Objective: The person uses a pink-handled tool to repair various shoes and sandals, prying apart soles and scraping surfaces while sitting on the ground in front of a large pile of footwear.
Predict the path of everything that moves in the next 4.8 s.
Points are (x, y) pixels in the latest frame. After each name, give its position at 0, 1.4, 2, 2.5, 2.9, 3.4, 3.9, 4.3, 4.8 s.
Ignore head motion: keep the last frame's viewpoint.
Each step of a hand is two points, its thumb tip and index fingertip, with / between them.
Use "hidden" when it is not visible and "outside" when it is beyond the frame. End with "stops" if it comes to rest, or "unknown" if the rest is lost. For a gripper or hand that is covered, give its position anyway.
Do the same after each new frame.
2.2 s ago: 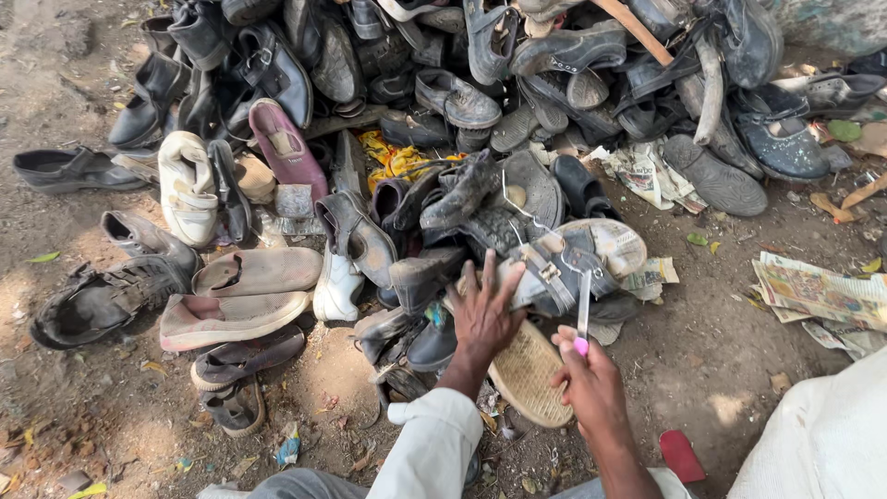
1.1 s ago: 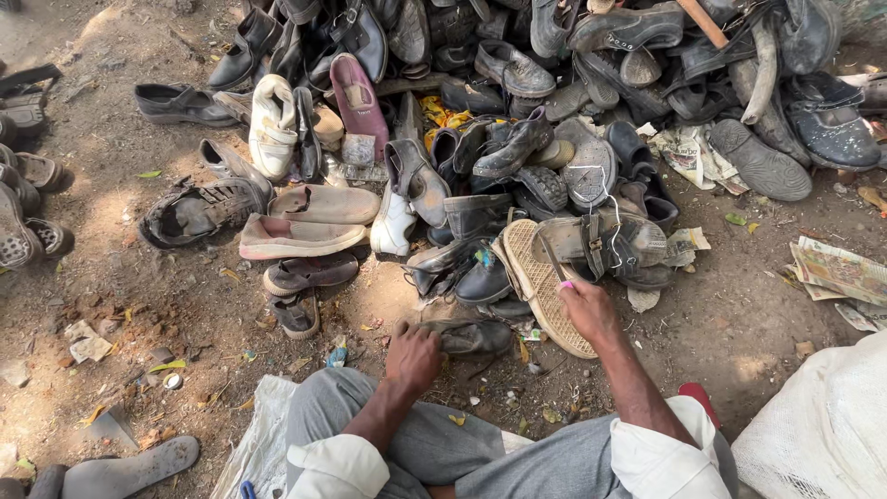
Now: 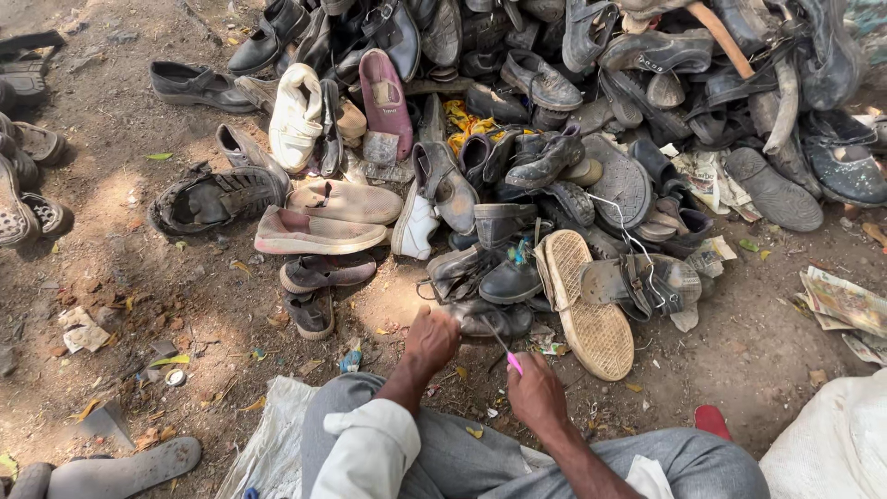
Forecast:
pink-handled knife: (509, 355) (568, 272) (495, 330) (482, 319) (491, 335) (496, 346) (490, 342) (494, 338) (480, 343)
worn black lace-up shoe: (485, 320) (490, 293) (493, 289) (496, 288) (498, 286) (499, 281) (496, 286) (498, 281) (501, 277)
left hand: (458, 331)/(444, 339) (472, 327)/(469, 325) (467, 320)/(466, 321) (469, 319)/(474, 320) (473, 311)/(470, 328) (469, 317)/(471, 313) (474, 312)/(476, 319) (482, 315)/(482, 316) (480, 307)/(480, 307)
right hand: (513, 366)/(518, 361) (565, 280)/(579, 269) (506, 348)/(511, 345) (489, 334)/(494, 335) (497, 353)/(501, 355) (499, 357)/(505, 343) (498, 360)/(499, 354) (492, 347)/(491, 360) (478, 352)/(471, 360)

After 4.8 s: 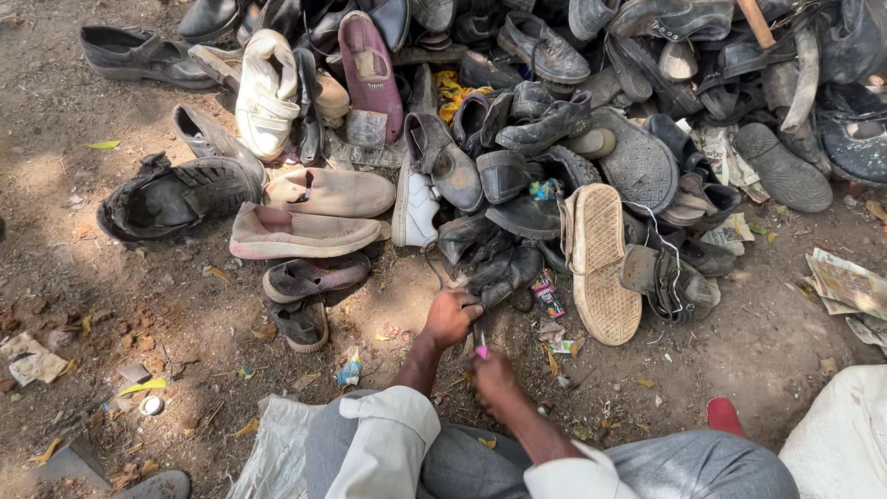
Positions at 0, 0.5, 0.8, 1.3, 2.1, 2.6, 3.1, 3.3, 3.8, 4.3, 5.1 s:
pink-handled knife: (481, 348) (475, 362) (472, 370) (467, 359) (496, 366) (516, 366) (493, 377) (497, 367) (477, 395) (493, 386) (521, 386)
worn black lace-up shoe: (502, 279) (503, 280) (503, 282) (498, 282) (502, 290) (510, 296) (509, 295) (513, 293) (509, 295) (509, 293) (505, 307)
left hand: (479, 310)/(478, 309) (482, 310)/(477, 302) (481, 310)/(479, 305) (481, 312)/(479, 311) (475, 345)/(465, 348) (512, 355)/(506, 351) (516, 348)/(514, 341) (516, 349)/(512, 341) (510, 340)/(509, 342) (499, 382)/(518, 362) (524, 374)/(517, 367)
right hand: (479, 358)/(473, 367) (466, 367)/(464, 382) (461, 370)/(458, 387) (458, 369)/(454, 385) (491, 378)/(486, 390) (518, 372)/(510, 393) (486, 387)/(478, 406) (487, 377)/(478, 393) (472, 383)/(468, 397) (484, 394)/(478, 405) (518, 392)/(508, 397)

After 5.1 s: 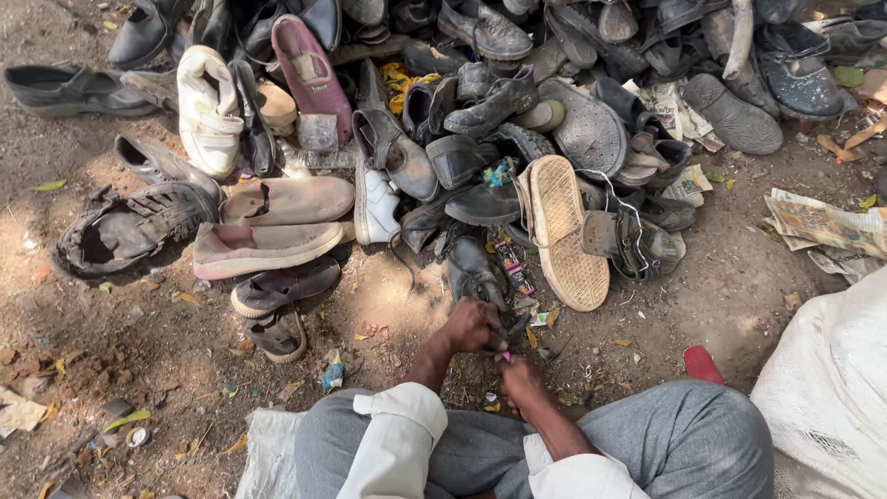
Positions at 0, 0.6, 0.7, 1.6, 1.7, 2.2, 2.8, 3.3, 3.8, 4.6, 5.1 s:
pink-handled knife: (504, 355) (494, 388) (495, 376) (484, 360) (488, 360) (497, 334) (480, 361) (477, 373) (467, 381) (468, 347) (467, 393)
worn black lace-up shoe: (478, 280) (477, 279) (476, 277) (479, 279) (480, 278) (437, 329) (435, 325) (435, 325) (439, 328) (430, 288) (431, 288)
left hand: (505, 342)/(497, 337) (507, 337)/(498, 331) (506, 336)/(498, 331) (512, 318)/(510, 315) (476, 337)/(497, 319) (489, 326)/(488, 318) (474, 302)/(468, 300) (475, 303)/(470, 302) (474, 298)/(463, 296) (474, 316)/(436, 268) (461, 295)/(441, 276)
right hand: (502, 361)/(493, 367) (487, 382)/(484, 402) (485, 380)/(484, 401) (475, 364)/(468, 375) (480, 367)/(475, 381) (491, 342)/(486, 355) (473, 363)/(475, 377) (475, 380)/(476, 396) (463, 389)/(467, 406) (466, 349)/(474, 365) (464, 396)/(473, 417)

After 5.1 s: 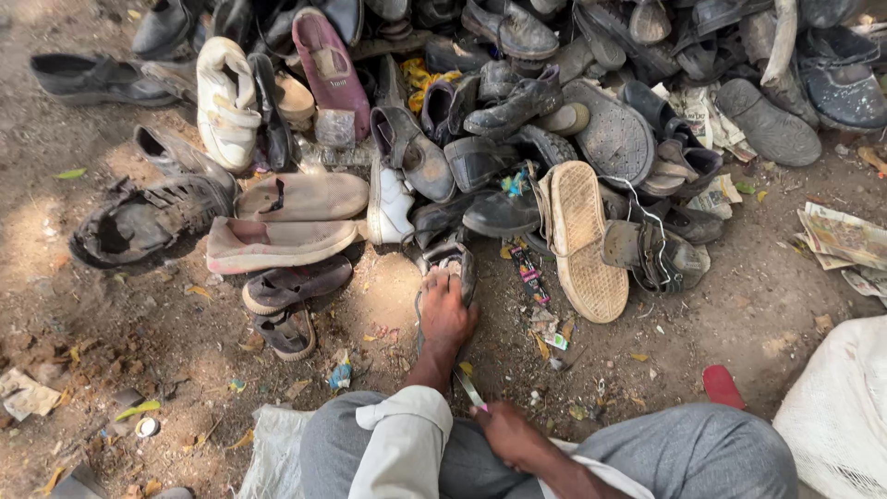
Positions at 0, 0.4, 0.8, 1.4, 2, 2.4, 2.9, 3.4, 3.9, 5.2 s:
pink-handled knife: (478, 402) (468, 406) (479, 367) (481, 368) (482, 359) (488, 358) (473, 388) (496, 340) (493, 335) (477, 357)
worn black lace-up shoe: (446, 294) (449, 286) (438, 303) (436, 313) (425, 309) (425, 304) (425, 299) (423, 320) (429, 318) (436, 312)
left hand: (477, 302)/(456, 282) (481, 292)/(459, 279) (453, 284)/(438, 291) (455, 312)/(437, 307) (468, 329)/(454, 323) (462, 309)/(462, 300) (465, 296)/(466, 290) (457, 295)/(443, 283) (481, 283)/(465, 292) (446, 255)/(442, 273)
right hand: (476, 404)/(483, 426) (467, 410)/(466, 433) (472, 374)/(485, 382) (479, 374)/(486, 384) (477, 364)/(489, 379) (483, 364)/(489, 380) (464, 387)/(466, 403) (488, 348)/(493, 362) (486, 345)/(489, 360) (469, 364)/(477, 384)

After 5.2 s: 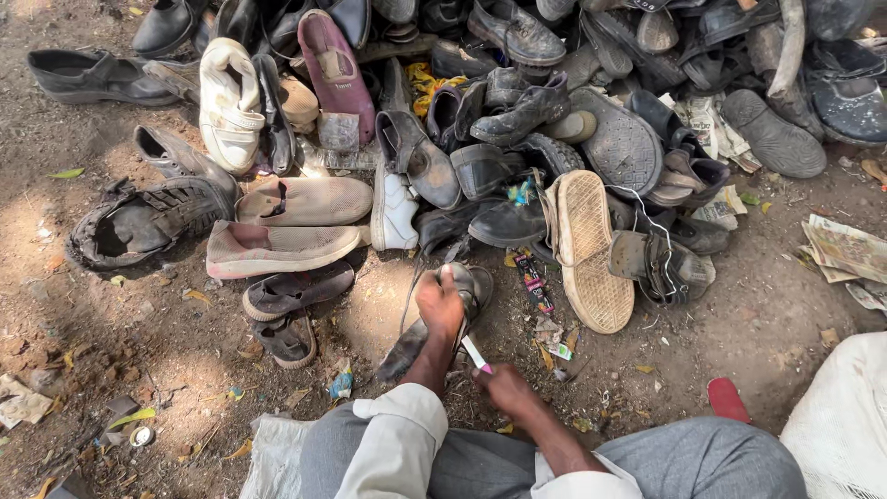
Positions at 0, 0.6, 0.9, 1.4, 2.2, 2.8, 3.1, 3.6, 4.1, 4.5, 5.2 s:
pink-handled knife: (481, 363) (466, 358) (466, 369) (462, 366) (464, 396) (526, 353) (485, 349) (483, 361) (484, 355) (484, 365) (489, 336)
worn black lace-up shoe: (439, 319) (433, 330) (430, 327) (431, 331) (433, 324) (428, 346) (419, 334) (419, 331) (420, 333) stops
left hand: (449, 262)/(445, 279) (488, 310)/(465, 262) (488, 310)/(469, 263) (487, 309)/(469, 271) (480, 301)/(465, 268) (424, 333)/(411, 304) (447, 333)/(426, 306) (457, 345)/(437, 302) (460, 352)/(437, 301) (462, 352)/(436, 301) (417, 315)/(417, 313)
right hand: (473, 371)/(481, 391) (458, 357)/(464, 379) (460, 373)/(471, 392) (457, 374)/(463, 383) (465, 408)/(472, 412) (531, 368)/(537, 373) (493, 364)/(491, 360) (489, 370)/(482, 374) (487, 364)/(476, 366) (491, 374)/(482, 375) (495, 347)/(481, 343)

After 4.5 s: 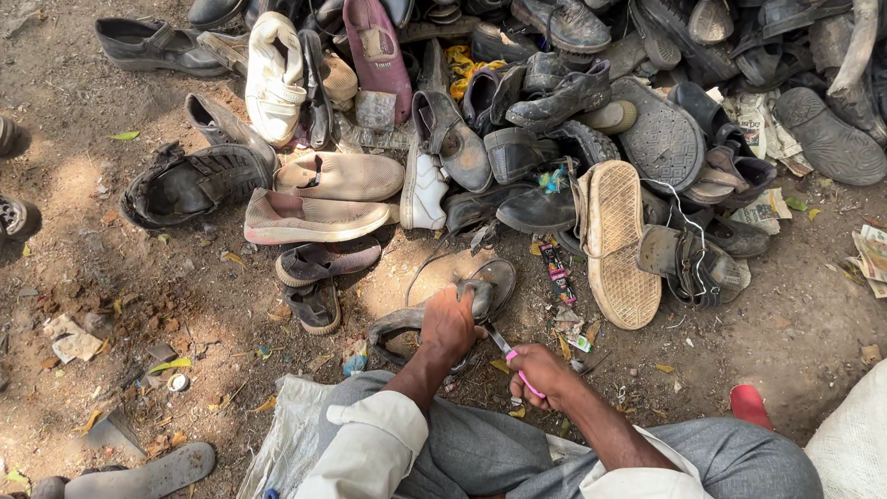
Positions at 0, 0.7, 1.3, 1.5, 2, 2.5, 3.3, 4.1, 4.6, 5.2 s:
pink-handled knife: (509, 352) (516, 324) (519, 304) (548, 296) (590, 282) (577, 280) (563, 286) (512, 328) (550, 364) (611, 421)
worn black lace-up shoe: (446, 313) (446, 319) (481, 313) (481, 313) (494, 272) hidden hidden hidden hidden hidden
small black shoe with teal tie: (516, 154) (516, 154) (516, 154) (516, 154) (516, 154) (516, 154) (436, 240) (494, 290) stops
left hand: (488, 337)/(466, 285) (447, 296)/(446, 294) (152, 416)/(99, 407) (334, 340)/(303, 319) (472, 313)/(455, 284) (360, 150)/(331, 136) (408, 260)/(404, 262) (452, 309)/(446, 315) (455, 296)/(455, 302) (450, 300)/(448, 315)
right hand: (515, 361)/(506, 362) (522, 334)/(507, 330) (517, 313)/(504, 303) (550, 307)/(534, 305) (594, 295)/(589, 289) (578, 292)/(577, 287) (563, 296)/(562, 288) (520, 343)/(522, 341) (607, 336)/(597, 334) (550, 346)/(550, 348)

